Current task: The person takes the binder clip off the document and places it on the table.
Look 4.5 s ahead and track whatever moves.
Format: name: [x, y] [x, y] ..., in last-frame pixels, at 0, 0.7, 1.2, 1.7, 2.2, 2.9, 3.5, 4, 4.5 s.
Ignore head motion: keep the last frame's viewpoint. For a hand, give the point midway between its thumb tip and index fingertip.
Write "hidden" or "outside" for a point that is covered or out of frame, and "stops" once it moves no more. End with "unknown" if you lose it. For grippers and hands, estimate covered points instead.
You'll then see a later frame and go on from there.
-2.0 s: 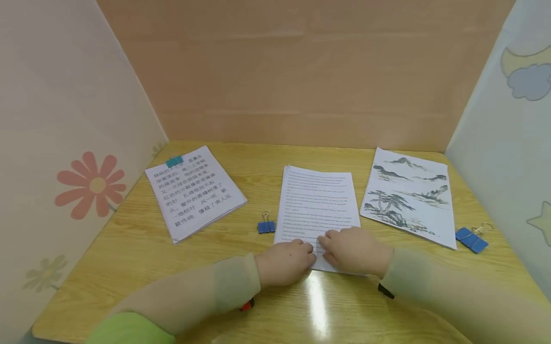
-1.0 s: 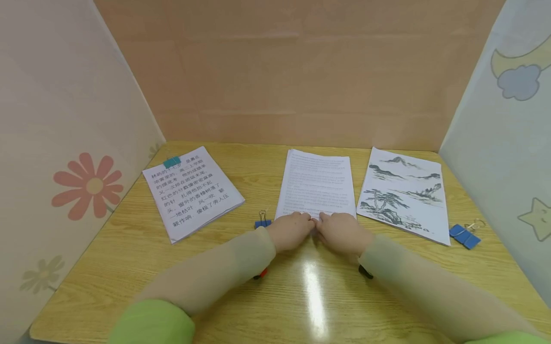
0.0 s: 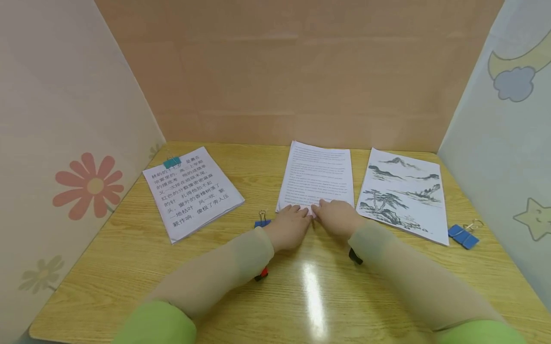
document with large Chinese characters: [192, 192] [192, 192] [192, 192] [192, 191] [191, 191] [198, 192] [207, 207] [216, 220] [219, 225]
teal binder clip: [171, 162] [171, 162] [171, 162] [171, 162] [171, 162] [181, 161] [198, 168] [213, 177] [218, 179]
left hand: [314, 224] [236, 193] [175, 186] unknown
right hand: [318, 214] [318, 214] [319, 214] [317, 215] [317, 217] [317, 216] [318, 215] [321, 212] [300, 198]

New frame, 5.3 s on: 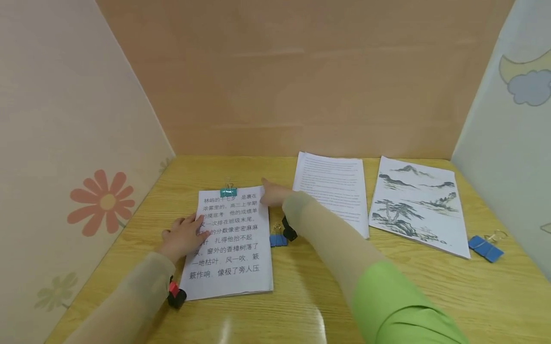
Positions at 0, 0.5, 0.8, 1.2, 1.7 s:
document with large Chinese characters: [230, 240] [230, 239] [228, 238] [225, 235] [237, 225]
teal binder clip: [228, 192] [228, 191] [227, 190] [222, 183] [226, 166]
left hand: [208, 228] [208, 227] [208, 228] [200, 211] [204, 175]
right hand: [266, 187] [259, 189] [258, 187] [254, 178] [263, 164]

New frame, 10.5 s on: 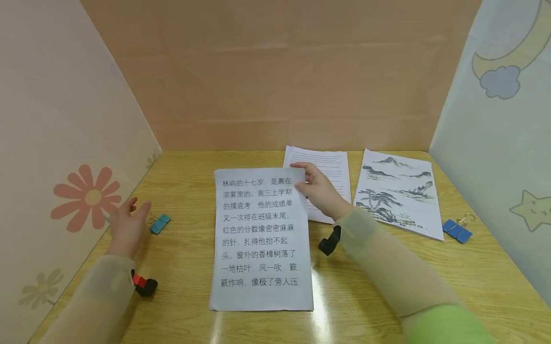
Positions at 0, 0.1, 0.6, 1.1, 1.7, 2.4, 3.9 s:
document with large Chinese characters: [261, 237] [258, 237] [239, 235] [226, 234] [214, 230] [214, 236] hidden
left hand: [141, 200] [150, 197] [217, 236] [231, 296] [220, 295] [223, 291] unknown
right hand: [296, 174] [293, 173] [273, 173] [255, 174] [245, 176] [254, 179] unknown

